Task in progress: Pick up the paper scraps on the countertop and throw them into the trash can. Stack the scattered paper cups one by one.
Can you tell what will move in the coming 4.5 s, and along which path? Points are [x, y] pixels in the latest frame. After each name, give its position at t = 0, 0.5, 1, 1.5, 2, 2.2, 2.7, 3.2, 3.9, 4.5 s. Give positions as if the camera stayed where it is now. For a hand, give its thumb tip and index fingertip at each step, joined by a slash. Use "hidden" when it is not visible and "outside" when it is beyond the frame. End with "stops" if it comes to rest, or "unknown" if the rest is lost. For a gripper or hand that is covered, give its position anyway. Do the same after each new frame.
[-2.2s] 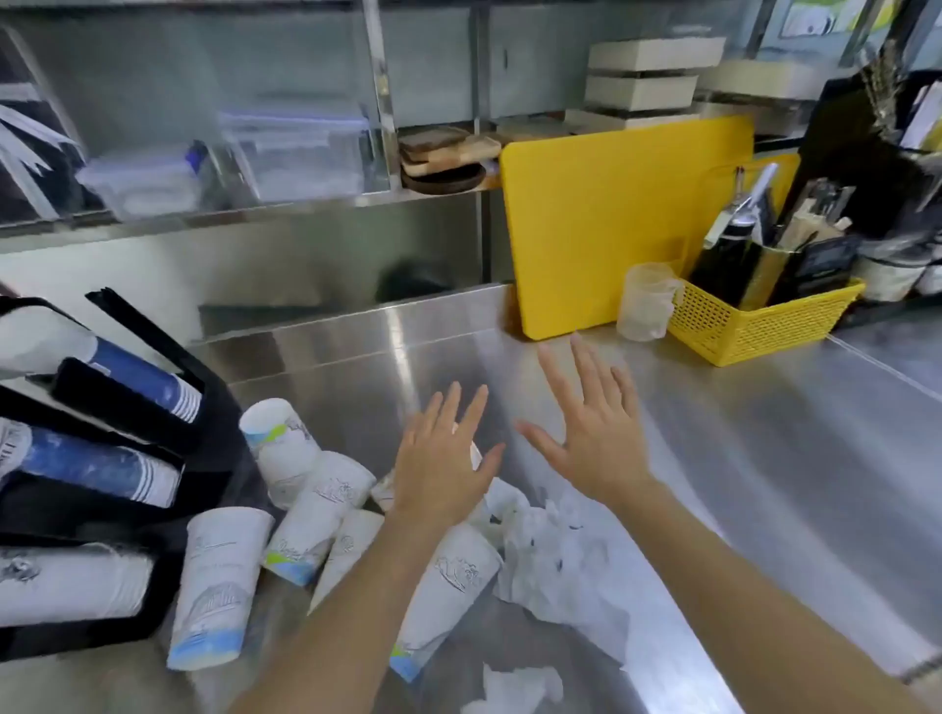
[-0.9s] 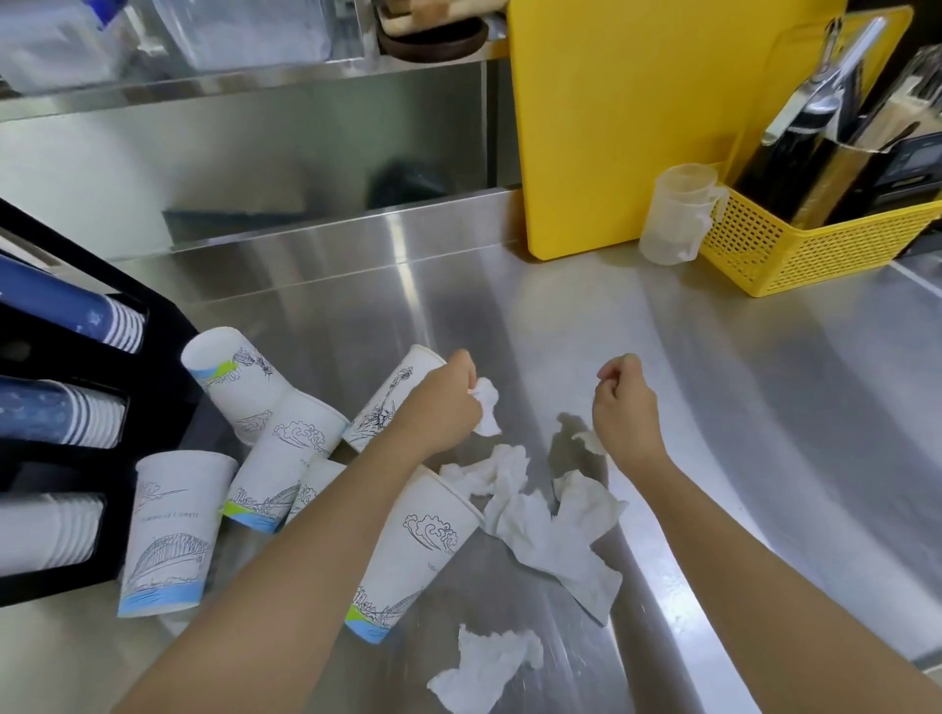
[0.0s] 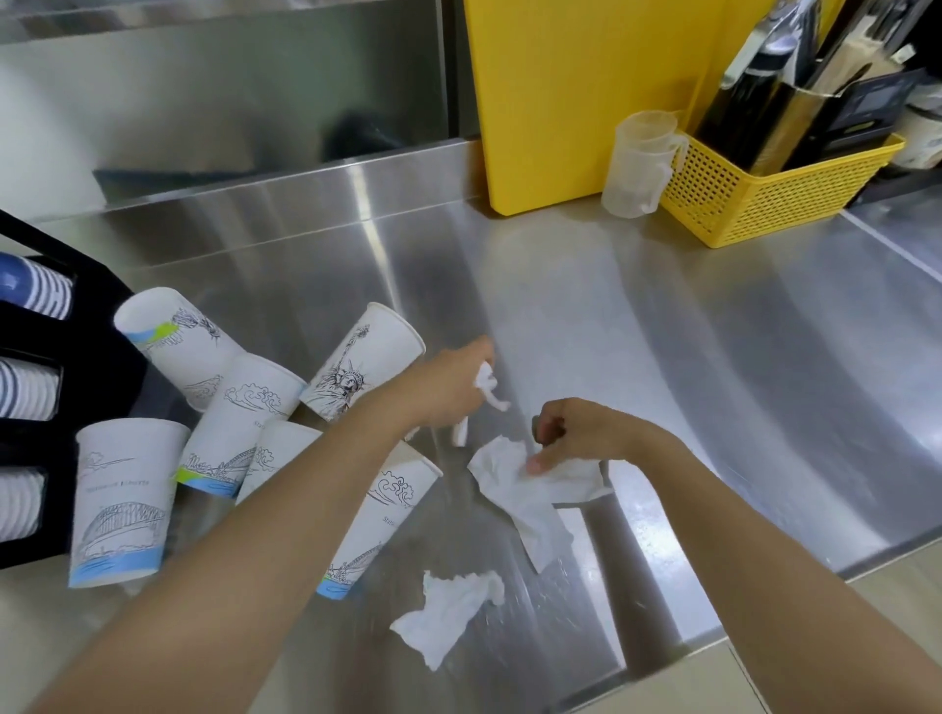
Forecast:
small crumpled white paper scrap: [484, 389] [467, 384] [446, 379] [376, 434] [138, 629] outside outside outside hidden hidden
large crumpled white tissue: [533, 493] [556, 464] [450, 457] [345, 590] outside outside outside outside outside hidden
torn white paper scrap: [446, 612] [446, 612] [446, 612] [430, 572] [299, 705] outside outside outside outside hidden
left hand: [476, 377]/[484, 378] [535, 486]/[531, 473] [431, 393]/[441, 396] [410, 405]/[386, 450] [163, 599]/[177, 659] outside outside outside outside outside
right hand: [524, 468]/[541, 443] [569, 440]/[578, 436] [480, 557]/[466, 522] [448, 585]/[454, 579] outside outside outside outside outside outside

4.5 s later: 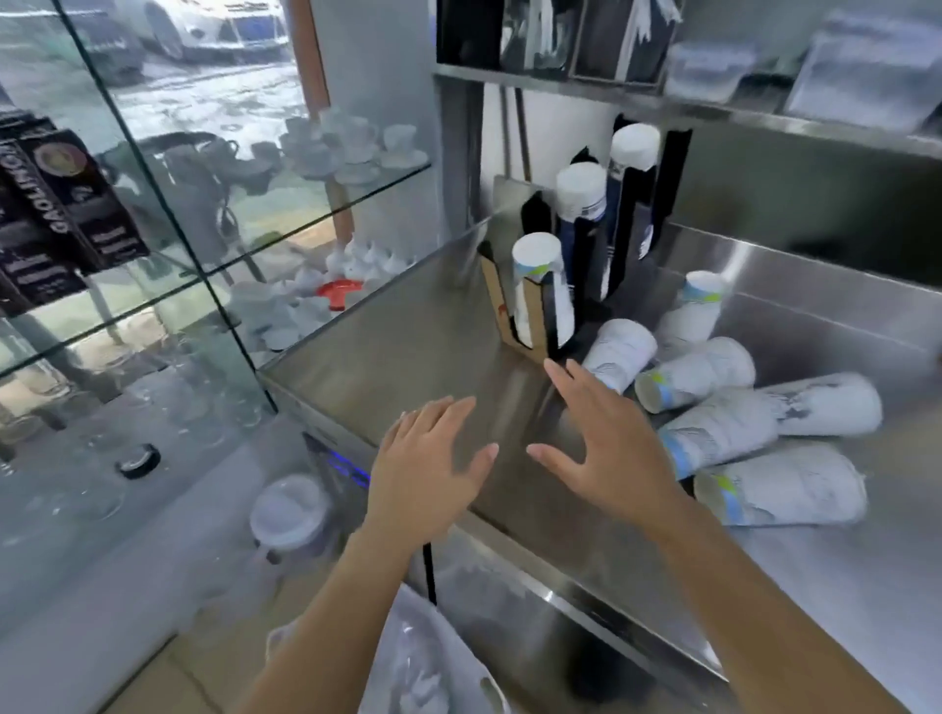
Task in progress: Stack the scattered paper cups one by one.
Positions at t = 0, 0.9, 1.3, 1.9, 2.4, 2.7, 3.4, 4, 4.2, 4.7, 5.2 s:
white paper cup with cloud drawing: [784, 487] [784, 487] [817, 476] [836, 494] [818, 513] stops
white paper cup with Statue of Liberty drawing: [824, 405] [824, 405] [824, 405] [824, 405] [824, 405] [841, 397] outside outside outside stops
white paper cup with bridge drawing and blue base: [718, 430] [718, 430] [718, 430] [718, 430] [718, 430] [718, 430] [718, 430] [718, 430] [737, 455] [743, 398] outside
left hand: [491, 441]/[472, 393] [821, 507]/[807, 445] [841, 517]/[791, 422] [858, 538]/[849, 436] [827, 385]/[822, 364] [810, 426]/[801, 378] outside [860, 526]/[853, 440] [807, 481]/[786, 394] [749, 444]/[707, 396] outside
right hand: [525, 442]/[549, 356] [837, 474]/[856, 466] [855, 450]/[866, 447] [831, 519]/[908, 451] [936, 472]/outside [871, 390]/[878, 395] outside [904, 487]/[880, 494] [911, 451]/[906, 445] [815, 368]/[831, 347] outside

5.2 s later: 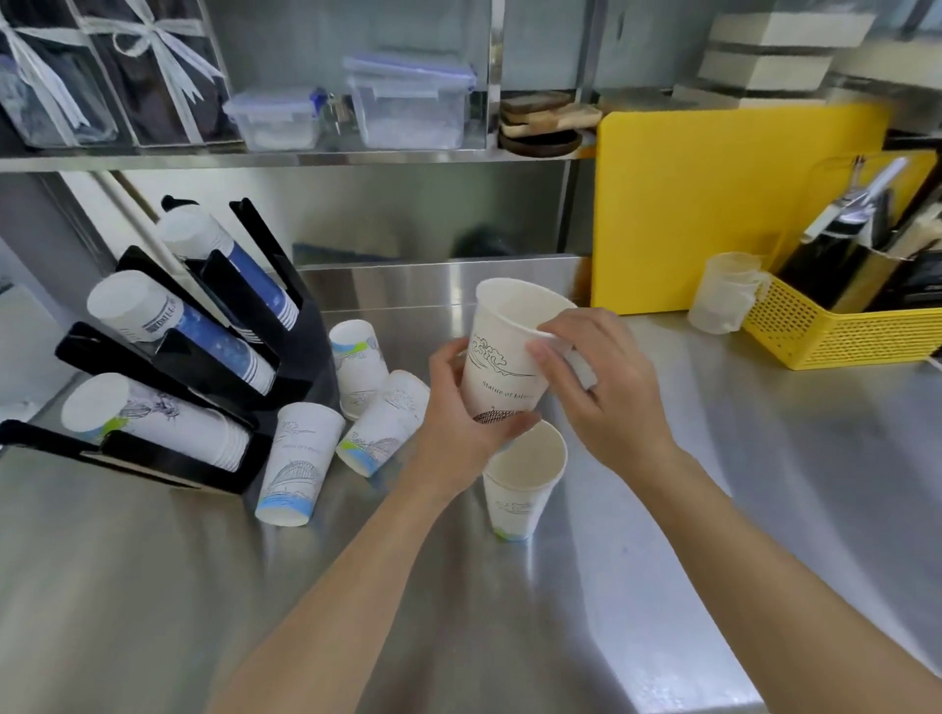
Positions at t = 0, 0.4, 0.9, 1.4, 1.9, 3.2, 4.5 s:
white paper cup with bridge drawing and blue base: [509, 353] [537, 429] [518, 446] [518, 446] [518, 446] hidden hidden
white paper cup with green and blue base: [384, 423] [384, 423] [384, 423] [400, 409] [416, 328] [492, 437] [478, 434]
white paper cup with bridge drawing and blue base: [299, 464] [299, 464] [299, 464] [299, 464] [299, 464] [299, 464] [384, 308]
left hand: [541, 419]/[482, 342] [562, 486]/[519, 414] [464, 461]/[429, 405] [397, 452]/[358, 405] [432, 373]/[388, 338] [460, 463]/[428, 423] [396, 360]/[373, 302]
right hand: [541, 337]/[546, 336] [550, 442]/[550, 438] [492, 408]/[495, 397] [439, 403]/[441, 375] [438, 311]/[434, 298] [485, 412]/[490, 417] [389, 329]/[418, 273]

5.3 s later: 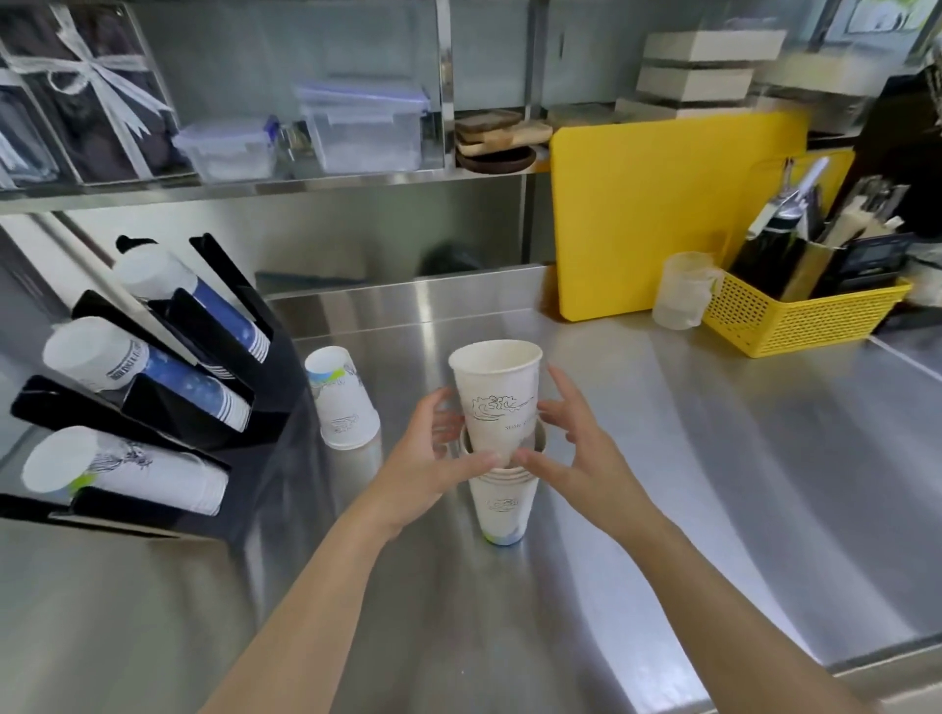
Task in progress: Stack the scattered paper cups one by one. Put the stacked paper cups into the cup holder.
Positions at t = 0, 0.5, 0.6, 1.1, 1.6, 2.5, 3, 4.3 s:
white paper cup with cloud drawing: [503, 508] [505, 512] [508, 512] [465, 488] [362, 380] [353, 400] [335, 385] [82, 451]
white paper cup with bridge drawing and blue base: [497, 400] [503, 444] [506, 444] [453, 374] hidden hidden hidden hidden
white paper cup with statue drawing and green patch: [340, 397] [340, 397] [340, 397] [340, 397] [340, 397] [346, 431] [331, 424] hidden
left hand: [501, 460]/[465, 386] [521, 500]/[485, 406] [523, 505]/[479, 413] [444, 417]/[424, 370] [355, 402]/[310, 331] [345, 424]/[330, 398] [325, 398]/[317, 385] [13, 423]/[2, 417]
right hand: [504, 447]/[548, 357] [514, 488]/[523, 408] [512, 494]/[523, 409] [468, 410]/[468, 379] [350, 319]/[349, 362] [362, 419]/[348, 382] [321, 426]/[322, 375] [17, 473]/outside

